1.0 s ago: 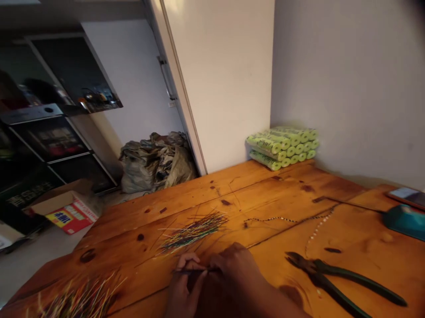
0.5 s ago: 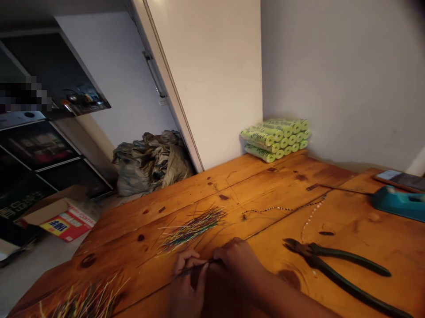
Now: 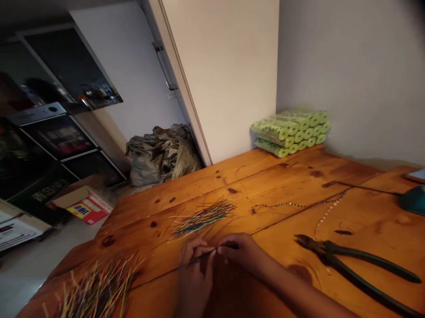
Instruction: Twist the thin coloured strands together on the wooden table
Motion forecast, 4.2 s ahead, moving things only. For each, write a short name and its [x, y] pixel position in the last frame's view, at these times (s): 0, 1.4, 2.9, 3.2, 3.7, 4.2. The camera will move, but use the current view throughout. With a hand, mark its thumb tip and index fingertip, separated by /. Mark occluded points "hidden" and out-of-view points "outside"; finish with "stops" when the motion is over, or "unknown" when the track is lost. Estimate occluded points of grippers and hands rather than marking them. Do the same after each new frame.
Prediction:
dark bunch of thin strands: [211, 253] [217, 251] [213, 251] [212, 244] [205, 245] [205, 241]
left hand: [209, 252]/[212, 251] [215, 250]/[217, 254] [213, 250]/[216, 252] [201, 243]/[204, 241] [199, 242]/[200, 241] [192, 241]/[192, 236]
right hand: [219, 250]/[217, 255] [224, 255]/[224, 253] [219, 246]/[222, 256] [218, 249]/[224, 261] [229, 223]/[219, 231] [227, 225]/[228, 226]

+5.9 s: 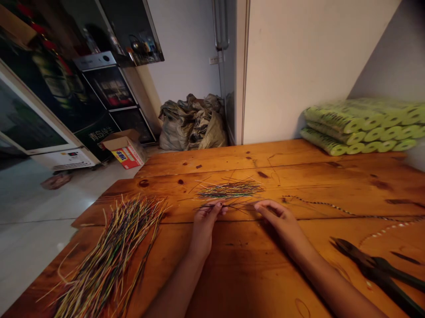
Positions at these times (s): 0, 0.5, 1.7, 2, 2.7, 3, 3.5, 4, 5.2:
dark bunch of thin strands: [231, 206] [231, 205] [234, 206] [236, 209] [236, 216] [235, 211] hidden hidden hidden
left hand: [221, 203]/[222, 200] [219, 202]/[220, 199] [223, 204]/[224, 200] [225, 206]/[227, 202] stops
right hand: [256, 206]/[254, 209] [249, 211]/[245, 213] [252, 209]/[251, 212] [250, 212]/[249, 212] [249, 221]/[243, 229] [248, 213]/[237, 216] [245, 218]/[238, 216] [256, 204]/[250, 204] [252, 207]/[248, 201]

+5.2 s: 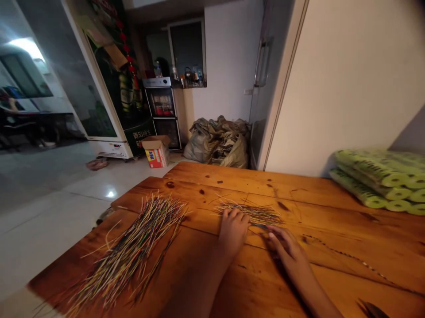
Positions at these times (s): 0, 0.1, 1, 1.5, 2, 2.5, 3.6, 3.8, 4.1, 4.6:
multicoloured bunch of thin strands: [259, 226] [258, 226] [269, 231] [266, 230] [264, 233] [264, 233] [294, 225] [294, 225] [296, 226] [299, 226]
left hand: [250, 224]/[250, 223] [250, 222]/[250, 223] [261, 227]/[264, 227] [259, 220]/[262, 221] [258, 222]/[258, 223] [263, 231]/[261, 230] [249, 225]/[250, 226] [248, 225]/[248, 226] [247, 216]/[247, 216] [244, 215]/[246, 217]
right hand: [270, 235]/[266, 228] [271, 235]/[266, 226] [274, 235]/[268, 233] [272, 234]/[267, 233] [270, 234]/[265, 241] [267, 239]/[259, 243] [295, 230]/[287, 227] [296, 229]/[287, 228] stops

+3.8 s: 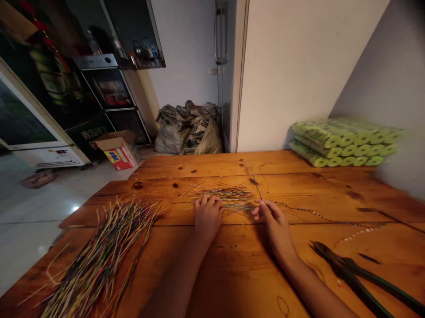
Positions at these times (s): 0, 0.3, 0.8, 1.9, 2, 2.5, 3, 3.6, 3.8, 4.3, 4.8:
multicoloured bunch of thin strands: [260, 198] [262, 198] [263, 198] [241, 203] [240, 210] [273, 193] [257, 200] [239, 208] [237, 211] [239, 213] [244, 209]
left hand: [223, 207]/[223, 208] [220, 200]/[221, 200] [218, 200]/[220, 201] [223, 202]/[225, 206] [228, 207]/[232, 210] [206, 196]/[208, 195] [208, 195]/[208, 194] [232, 206]/[230, 209] [235, 209]/[233, 210] [224, 200]/[225, 199] [205, 188]/[205, 189]
right hand: [261, 202]/[255, 202] [262, 202]/[256, 202] [261, 204]/[256, 205] [244, 211]/[238, 215] [243, 215]/[235, 219] [266, 201]/[260, 200] unknown

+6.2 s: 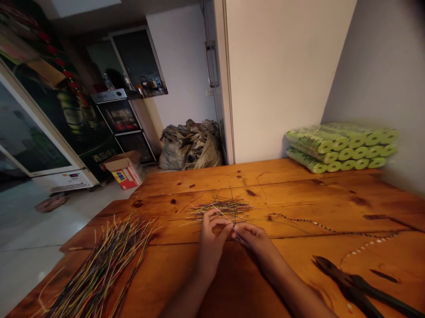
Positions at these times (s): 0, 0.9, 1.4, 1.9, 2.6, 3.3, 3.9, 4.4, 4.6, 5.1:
multicoloured bunch of thin strands: [234, 224] [235, 220] [238, 220] [248, 215] [247, 215] [239, 216] [243, 214] [244, 212] [243, 214] [236, 221]
left hand: [231, 223]/[220, 212] [201, 199]/[201, 201] [186, 188]/[185, 189] [197, 185]/[198, 187] [215, 208]/[215, 206] [242, 226]/[242, 224] [183, 199]/[185, 200] [191, 189]/[191, 190] [226, 217]/[225, 215] [237, 236]/[230, 235]
right hand: [234, 226]/[234, 236] [237, 225]/[235, 230] [239, 223]/[237, 226] [248, 217]/[247, 221] [246, 216]/[243, 220] [241, 222]/[237, 217] [244, 218]/[240, 217] [245, 217]/[241, 216] [243, 219]/[239, 220] [238, 225]/[237, 233]

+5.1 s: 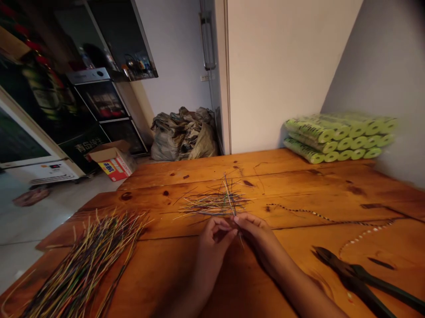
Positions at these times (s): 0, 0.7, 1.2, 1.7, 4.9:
multicoloured bunch of thin strands: [234, 214] [225, 223] [223, 219] [224, 216] hidden
left hand: [235, 229]/[227, 229] [231, 228]/[224, 230] [214, 218]/[214, 221] [210, 213]/[213, 215] unknown
right hand: [237, 218]/[235, 226] [230, 225]/[228, 227] [235, 221]/[234, 227] [235, 219]/[236, 224] unknown

